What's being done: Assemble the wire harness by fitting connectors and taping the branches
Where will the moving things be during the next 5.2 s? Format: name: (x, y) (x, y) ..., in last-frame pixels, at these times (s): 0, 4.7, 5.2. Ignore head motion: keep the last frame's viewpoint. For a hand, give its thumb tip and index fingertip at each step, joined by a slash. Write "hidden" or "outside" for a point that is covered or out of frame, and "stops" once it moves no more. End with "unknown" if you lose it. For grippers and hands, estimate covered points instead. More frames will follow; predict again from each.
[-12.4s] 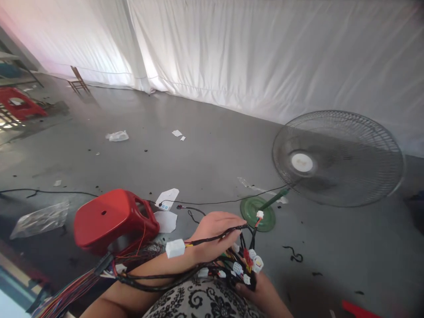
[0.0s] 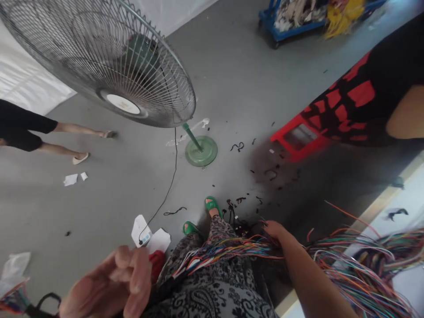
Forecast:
small wire harness bunch with white connectors: (205, 258) outside outside
right hand: (260, 224)/(262, 224) outside/(123, 299) (103, 313)/(114, 286)

